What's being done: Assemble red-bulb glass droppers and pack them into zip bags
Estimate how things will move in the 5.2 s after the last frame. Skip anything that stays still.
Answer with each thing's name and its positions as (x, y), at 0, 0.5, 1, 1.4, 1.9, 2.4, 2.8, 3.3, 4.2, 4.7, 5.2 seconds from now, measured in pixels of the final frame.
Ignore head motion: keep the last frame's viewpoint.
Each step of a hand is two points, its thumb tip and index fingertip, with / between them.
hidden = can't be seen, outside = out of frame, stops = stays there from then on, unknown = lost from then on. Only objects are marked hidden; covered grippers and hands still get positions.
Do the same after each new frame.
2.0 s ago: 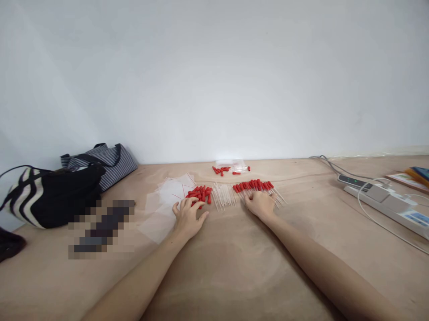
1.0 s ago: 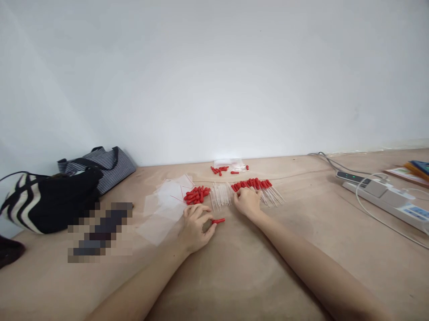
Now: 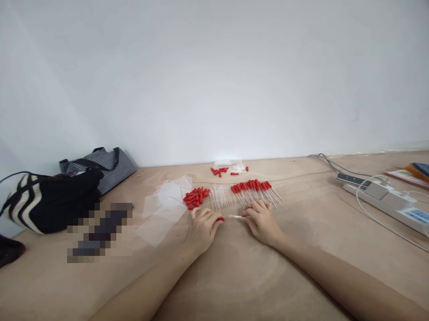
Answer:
red rubber bulb: (220, 219) (220, 218) (219, 221) (220, 224) (221, 224) (220, 224) (221, 226) (219, 229) (221, 215) (245, 187) hidden
clear glass dropper tube: (239, 217) (233, 220) (230, 221) (230, 225) (230, 224) (230, 224) (230, 226) (230, 228) (235, 217) (250, 197) hidden
left hand: (220, 220)/(224, 222) (220, 220)/(224, 221) (221, 220)/(224, 222) (222, 223)/(224, 228) (223, 223)/(224, 227) (226, 225)/(226, 222) (225, 225)/(227, 223) (228, 228)/(225, 229) (219, 220)/(220, 211) (207, 214)/(207, 203) (206, 198)/(206, 192)
right hand: (243, 217)/(243, 219) (240, 221)/(236, 222) (237, 225)/(230, 223) (238, 227)/(232, 227) (239, 224)/(232, 227) (234, 222)/(233, 228) (233, 229)/(232, 228) (232, 226)/(233, 231) (243, 216)/(239, 218) (254, 196)/(254, 200) (236, 197)/(238, 200)

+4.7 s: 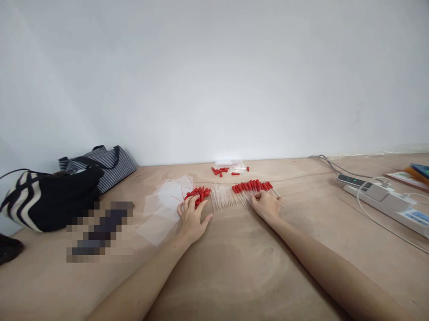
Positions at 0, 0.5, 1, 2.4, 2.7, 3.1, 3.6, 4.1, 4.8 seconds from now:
red rubber bulb: hidden hidden (200, 193) (219, 219) (222, 219) (221, 223) stops
clear glass dropper tube: hidden hidden hidden (236, 218) (234, 221) (232, 225) (232, 227) (232, 228) (234, 224)
left hand: (208, 214)/(208, 203) (206, 197)/(207, 192) (209, 196)/(211, 195) (217, 220)/(222, 220) (220, 221)/(225, 219) (222, 223)/(227, 224) (224, 227)/(228, 230) (225, 226)/(227, 230) (224, 225)/(226, 220)
right hand: (255, 196)/(255, 200) (237, 197)/(239, 200) (238, 196)/(238, 199) (244, 220)/(242, 222) (241, 222)/(239, 225) (237, 227)/(235, 230) (241, 226)/(237, 230) (239, 226)/(236, 230) (237, 226)/(235, 226)

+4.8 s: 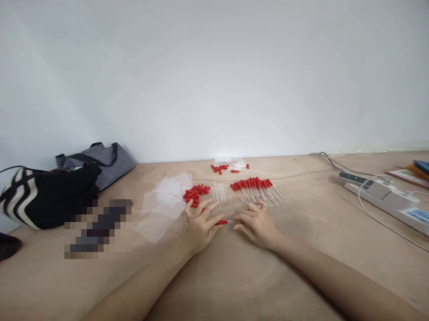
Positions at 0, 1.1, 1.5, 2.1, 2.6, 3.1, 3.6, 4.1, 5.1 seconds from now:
red rubber bulb: (221, 223) (220, 227) (222, 203) (240, 186) hidden hidden hidden hidden hidden
clear glass dropper tube: (233, 222) (230, 227) (235, 209) (245, 196) hidden hidden hidden hidden hidden
red rubber bulb: (206, 209) (206, 209) (206, 209) (206, 209) (210, 220) (212, 219) (212, 218) (218, 221) (220, 225)
clear glass dropper tube: hidden hidden hidden hidden hidden (229, 195) (238, 210) (232, 221) (231, 225)
left hand: (223, 223)/(225, 218) (224, 225)/(224, 229) (214, 214)/(213, 204) (206, 209)/(205, 210) (210, 221)/(211, 219) (213, 218)/(216, 221) (214, 220)/(218, 220) (221, 222)/(223, 224) (222, 226)/(224, 229)
right hand: (236, 224)/(234, 224) (232, 225)/(230, 226) (243, 211)/(240, 213) (247, 195)/(251, 204) (232, 192)/(235, 195) (230, 191)/(233, 193) (246, 209)/(245, 212) (241, 223)/(237, 226) (238, 225)/(235, 228)

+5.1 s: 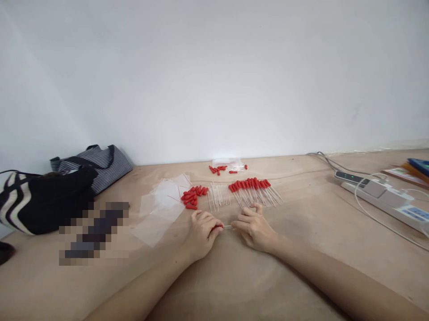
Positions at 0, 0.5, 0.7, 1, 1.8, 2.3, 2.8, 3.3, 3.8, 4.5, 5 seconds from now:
red rubber bulb: (218, 227) (218, 229) (218, 228) (216, 224) (215, 216) (233, 186) hidden hidden hidden hidden hidden
clear glass dropper tube: (229, 226) (227, 228) (228, 227) (228, 224) (230, 219) (237, 196) hidden hidden hidden hidden hidden
red rubber bulb: hidden hidden hidden hidden hidden hidden (190, 205) (187, 205) (211, 218) (216, 218) (216, 219)
clear glass dropper tube: hidden hidden hidden hidden hidden hidden hidden (227, 198) (234, 220) (234, 215) (229, 220)
left hand: (221, 228)/(222, 231) (222, 229)/(222, 233) (223, 228)/(223, 232) (220, 226)/(219, 227) (214, 218)/(213, 212) (197, 207)/(194, 203) (195, 204)/(194, 203) (187, 207)/(190, 204) (207, 220)/(209, 219) (218, 220)/(219, 221) (218, 220)/(221, 222)
right hand: (236, 227)/(233, 230) (232, 225)/(234, 235) (230, 224)/(232, 236) (231, 222)/(232, 230) (236, 219)/(234, 223) (237, 195)/(238, 194) (228, 197)/(232, 199) (231, 198)/(233, 200) (243, 220)/(244, 221) (239, 217)/(238, 220) (234, 222)/(232, 224)

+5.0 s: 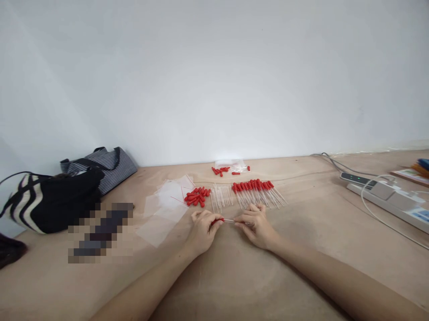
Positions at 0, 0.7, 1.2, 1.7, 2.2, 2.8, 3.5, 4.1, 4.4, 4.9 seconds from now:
red rubber bulb: (219, 220) (219, 224) (221, 226) (226, 192) (229, 187) stops
clear glass dropper tube: (232, 221) (232, 223) (231, 224) (236, 202) (234, 197) hidden hidden hidden hidden hidden
red rubber bulb: hidden hidden hidden hidden hidden (191, 201) (218, 218) (216, 218) (219, 218) (220, 216)
clear glass dropper tube: hidden hidden hidden hidden hidden hidden (230, 195) (242, 218) (240, 216) (234, 217)
left hand: (221, 221)/(224, 223) (224, 224)/(224, 227) (226, 225)/(226, 228) (206, 208)/(206, 198) (195, 205)/(195, 201) (193, 201)/(194, 201) (214, 221)/(217, 219) (213, 220)/(217, 218) (219, 219)/(222, 218) (221, 217)/(222, 218)
right hand: (237, 223)/(234, 225) (237, 221)/(236, 226) (234, 220)/(235, 232) (240, 207)/(238, 210) (236, 197)/(234, 198) (231, 195)/(234, 197) (232, 195)/(235, 196) (255, 217)/(257, 220) (246, 219)/(243, 215) (243, 216)/(241, 220)

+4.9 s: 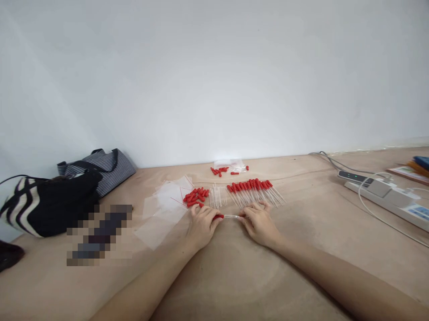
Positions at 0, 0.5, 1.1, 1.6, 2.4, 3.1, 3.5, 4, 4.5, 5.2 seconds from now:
red rubber bulb: (219, 217) (220, 218) (219, 221) (220, 222) (219, 223) (228, 192) (227, 188) stops
clear glass dropper tube: (234, 217) (232, 219) (231, 220) (231, 221) (230, 221) (236, 201) (232, 196) hidden hidden hidden
red rubber bulb: hidden hidden hidden hidden hidden hidden (201, 205) (201, 205) (201, 206) (213, 214)
clear glass dropper tube: hidden hidden hidden hidden hidden hidden hidden hidden (224, 199) (236, 218)
left hand: (221, 217)/(222, 218) (220, 219)/(222, 223) (221, 221)/(222, 224) (221, 222)/(223, 225) (225, 223)/(222, 227) (202, 206)/(201, 200) (198, 207)/(198, 202) (197, 206)/(202, 202) (200, 206)/(200, 207) (214, 218)/(218, 216)
right hand: (242, 216)/(241, 219) (241, 220)/(234, 221) (244, 220)/(236, 221) (237, 217)/(238, 225) (233, 217)/(235, 230) (236, 201)/(235, 206) (232, 193)/(233, 197) (231, 194)/(232, 194) (229, 197)/(231, 199) (244, 219)/(247, 224)

